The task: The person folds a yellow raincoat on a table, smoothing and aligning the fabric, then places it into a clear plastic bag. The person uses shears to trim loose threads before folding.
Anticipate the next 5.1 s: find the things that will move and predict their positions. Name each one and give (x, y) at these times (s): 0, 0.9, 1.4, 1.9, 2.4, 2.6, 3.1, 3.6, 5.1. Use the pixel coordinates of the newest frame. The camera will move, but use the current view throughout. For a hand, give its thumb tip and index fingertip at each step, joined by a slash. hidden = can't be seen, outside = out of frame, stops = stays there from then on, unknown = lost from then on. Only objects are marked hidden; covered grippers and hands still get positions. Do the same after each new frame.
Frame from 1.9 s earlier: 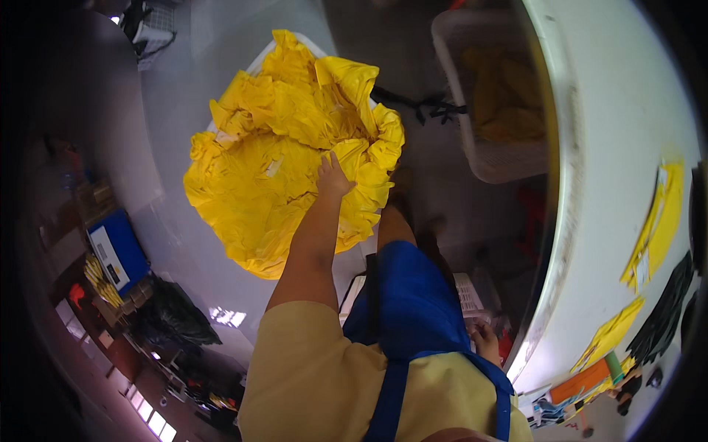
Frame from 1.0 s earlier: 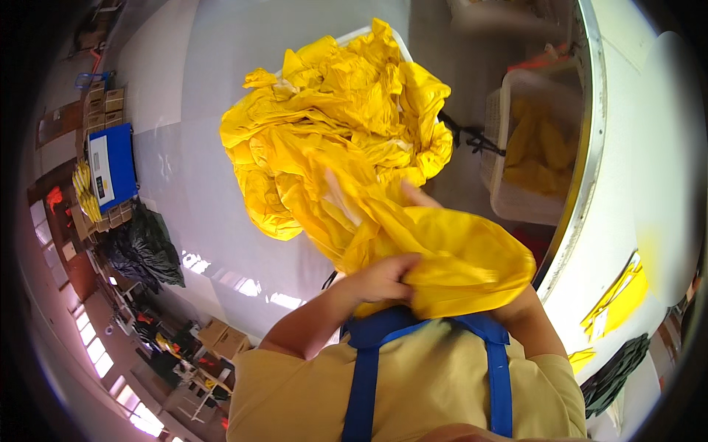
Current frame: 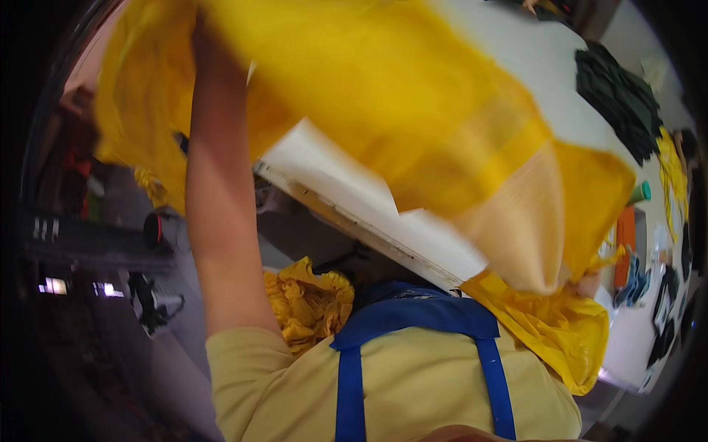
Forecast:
yellow hooded raincoat: (387, 105) (490, 175) (488, 172) (491, 176) (489, 179) (484, 182) stops
left hand: outside (438, 217)/(447, 215) (454, 211)/(471, 215) (472, 240)/(472, 211) (447, 247)/(447, 232) (429, 296)/(435, 266) (407, 228)/(409, 225) (425, 216)/(415, 218) (420, 287)/(423, 285)
right hand: (582, 276)/(564, 266) (525, 255)/(518, 245) (499, 272)/(518, 253) (474, 276)/(490, 230) (501, 272)/(504, 260) (521, 274)/(522, 267) (545, 267)/(546, 254) (478, 267)/(486, 254) (529, 267)/(533, 258)

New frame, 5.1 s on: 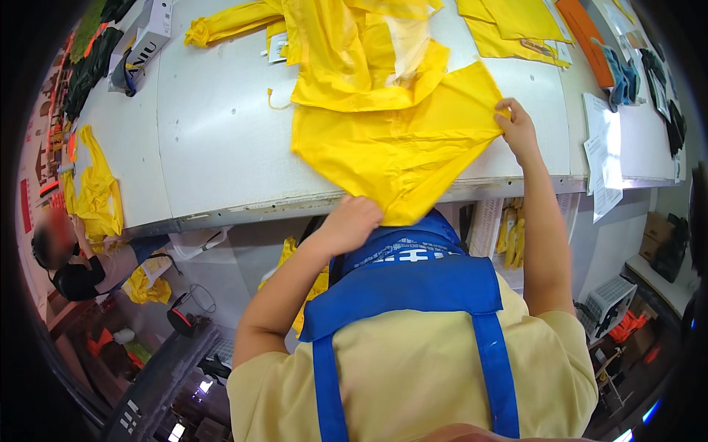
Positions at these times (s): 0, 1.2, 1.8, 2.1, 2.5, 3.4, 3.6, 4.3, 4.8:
yellow hooded raincoat: (367, 69) (368, 74) (366, 75) (363, 70) (367, 66) (362, 66) (362, 64) (364, 65) (360, 47)
left hand: (376, 223)/(378, 218) (394, 154)/(386, 116) (330, 161)/(317, 152) (313, 175)/(299, 166) (416, 164)/(412, 146) (384, 115)/(366, 77) (400, 138)/(399, 111) (408, 154)/(407, 121) (384, 156)/(380, 137)
right hand: (488, 119)/(487, 107) (492, 102)/(499, 95) (402, 215)/(390, 186) (391, 228)/(375, 186) (410, 212)/(404, 188) (413, 168)/(402, 151) (412, 141)/(409, 128) (459, 171)/(434, 154) (417, 141)/(427, 136)

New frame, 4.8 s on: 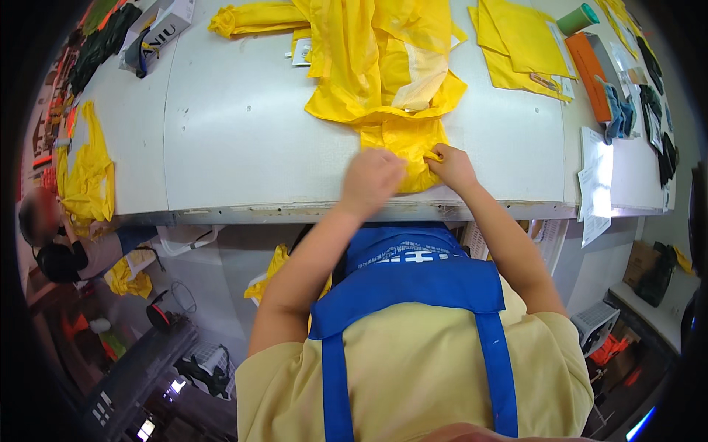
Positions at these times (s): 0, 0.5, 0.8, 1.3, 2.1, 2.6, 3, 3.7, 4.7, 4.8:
yellow hooded raincoat: (384, 64) (381, 57) (380, 58) (380, 52) (381, 44) (381, 39) (380, 38) (373, 67) (376, 83) (375, 84)
left hand: (397, 172)/(395, 154) (402, 168)/(395, 170) (394, 156)/(387, 159) (403, 151)/(399, 138) (405, 136)/(399, 121) (386, 119)/(387, 108) (380, 115)/(385, 101) (361, 161)/(359, 163) (423, 179)/(422, 171) (422, 176)/(421, 171)
right hand: (425, 161)/(435, 157) (432, 181)/(431, 166) (423, 172)/(419, 161) (424, 152)/(416, 136) (432, 128)/(424, 115) (433, 118)/(430, 102) (436, 116)/(434, 106) (415, 161)/(423, 157) (445, 167)/(440, 158) (443, 172)/(440, 162)

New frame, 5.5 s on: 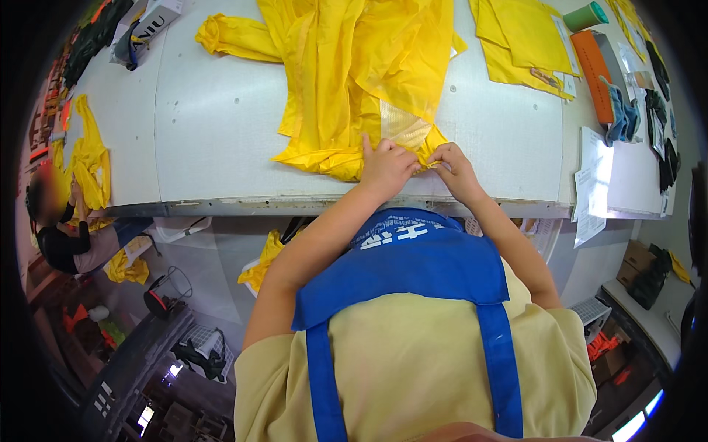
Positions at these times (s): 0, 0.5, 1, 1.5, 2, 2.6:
left hand: (417, 167)/(413, 163) (420, 169)/(416, 165) (422, 168)/(421, 164) (400, 159)/(394, 159) (365, 152)/(359, 152) (411, 164)/(408, 154)

